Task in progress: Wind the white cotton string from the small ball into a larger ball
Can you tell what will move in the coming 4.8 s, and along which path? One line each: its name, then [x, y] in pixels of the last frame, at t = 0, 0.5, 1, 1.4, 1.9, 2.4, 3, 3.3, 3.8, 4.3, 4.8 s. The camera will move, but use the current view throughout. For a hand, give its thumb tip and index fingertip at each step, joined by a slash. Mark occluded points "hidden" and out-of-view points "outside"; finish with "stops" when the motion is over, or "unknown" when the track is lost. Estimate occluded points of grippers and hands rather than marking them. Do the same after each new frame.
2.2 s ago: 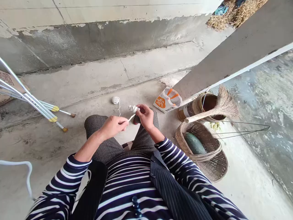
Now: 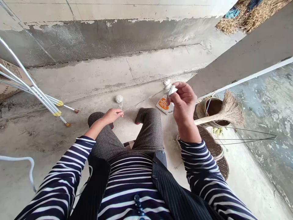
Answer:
wound bundle of white string: [169, 88] [196, 84] [260, 75] [146, 93] [142, 97] [139, 101] [136, 98] [134, 108] [130, 114] [141, 101] [137, 108]
left hand: [123, 114]/[122, 117] [118, 108]/[119, 110] [112, 106]/[114, 102] [143, 109]/[144, 113] [137, 116]/[137, 121] [134, 110]/[134, 105] [134, 115]/[133, 121] [130, 112]/[128, 118] [131, 112]/[130, 116] [131, 116]/[129, 118] [132, 118]/[131, 123]

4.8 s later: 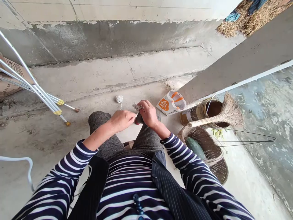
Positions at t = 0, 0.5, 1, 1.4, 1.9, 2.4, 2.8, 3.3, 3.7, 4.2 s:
wound bundle of white string: [137, 108] [132, 117] [157, 96] [199, 86] [233, 81] outside [152, 91] [154, 89] [152, 86] [136, 110]
left hand: [133, 117]/[131, 123] [132, 112]/[132, 115] [126, 113]/[125, 116] [121, 108]/[125, 106] [110, 103]/[113, 100] [99, 104]/[99, 101] [137, 101]/[138, 92] [141, 105]/[138, 109] [140, 110]/[136, 117] [133, 106]/[132, 111]
right hand: [142, 110]/[138, 107] [135, 119]/[133, 111] [155, 100]/[157, 94] [194, 92]/[204, 81] [220, 90]/[239, 78] [267, 77]/outside [151, 95]/[152, 88] [153, 92]/[154, 86] [152, 89]/[153, 83] [141, 112]/[135, 109]

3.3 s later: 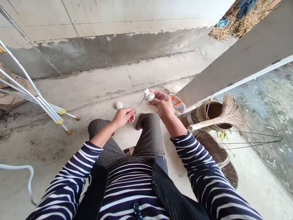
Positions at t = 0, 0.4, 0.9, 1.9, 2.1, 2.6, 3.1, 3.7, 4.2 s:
wound bundle of white string: [149, 95] [147, 93] [134, 116] [134, 114] [132, 120] [134, 114] [132, 118] [124, 120] [122, 118]
left hand: [138, 110]/[136, 115] [136, 116]/[134, 122] [131, 112]/[129, 117] [130, 118]/[129, 122] [129, 115]/[129, 118] [130, 120]/[131, 125] [127, 122]/[126, 127] [119, 120]/[123, 123] [124, 125]/[124, 123]
right hand: [148, 98]/[149, 93] [147, 95]/[148, 89] [139, 117]/[133, 115] [138, 115]/[132, 113] [135, 122]/[130, 118] [134, 116]/[135, 113] [134, 121]/[132, 117] [124, 123]/[124, 116] [123, 121]/[120, 116]

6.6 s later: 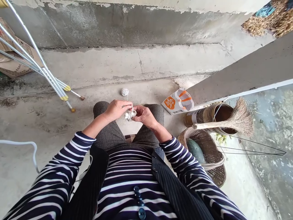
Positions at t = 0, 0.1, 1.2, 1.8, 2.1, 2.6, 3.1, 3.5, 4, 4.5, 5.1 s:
wound bundle of white string: [130, 115] [130, 114] [130, 118] [135, 100] [134, 110] [132, 114] [136, 116] [143, 105] [149, 94] [140, 95] [135, 72]
left hand: [130, 107]/[131, 109] [129, 110]/[131, 111] [128, 109]/[130, 112] [131, 115]/[130, 119] [129, 113]/[127, 118] [129, 110]/[132, 111] [130, 104]/[128, 112] [134, 106]/[125, 116] [134, 117]/[130, 129] [142, 99]/[141, 93] [137, 72]/[133, 81]
right hand: [130, 120]/[131, 112] [130, 118]/[133, 109] [131, 120]/[130, 115] [135, 105]/[136, 100] [135, 114]/[132, 110] [132, 117]/[132, 111] [138, 119]/[135, 112] [144, 109]/[141, 104] [152, 98]/[150, 93] [140, 99]/[145, 93] [135, 76]/[135, 63]

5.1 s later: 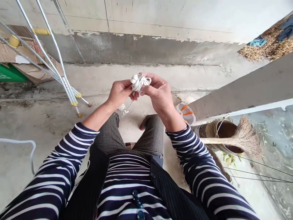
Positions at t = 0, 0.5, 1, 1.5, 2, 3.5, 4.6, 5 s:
wound bundle of white string: [140, 82] [143, 80] [139, 90] [142, 87] [163, 75] [139, 98] [128, 125] [134, 119]
left hand: [141, 83]/[138, 90] [141, 86]/[141, 93] [132, 113]/[133, 117] [131, 120]/[131, 125] [125, 124]/[124, 128] [135, 118]/[135, 123] [130, 118]/[126, 122] [133, 120]/[135, 117]
right hand: [139, 85]/[140, 76] [145, 83]/[143, 75] [138, 95]/[139, 90] [141, 90]/[143, 86] [164, 77]/[166, 76] [138, 101]/[140, 96] [130, 128]/[128, 120] [133, 122]/[133, 115]

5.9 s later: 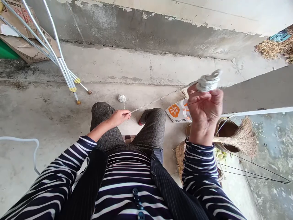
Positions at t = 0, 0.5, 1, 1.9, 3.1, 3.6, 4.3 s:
wound bundle of white string: [208, 82] [247, 74] [186, 82] [159, 88] [173, 79] [187, 79] [227, 66]
left hand: [130, 116]/[130, 118] [145, 129]/[139, 139] [124, 104]/[125, 103] [139, 106]/[139, 102] [142, 109]/[142, 111] [142, 117]/[140, 118] [133, 114]/[130, 120]
right hand: [216, 85]/[217, 76] [188, 114]/[185, 111] [187, 87]/[194, 77] [161, 91]/[163, 83] [173, 83]/[178, 74] [190, 81]/[193, 79] [233, 73]/[250, 62]

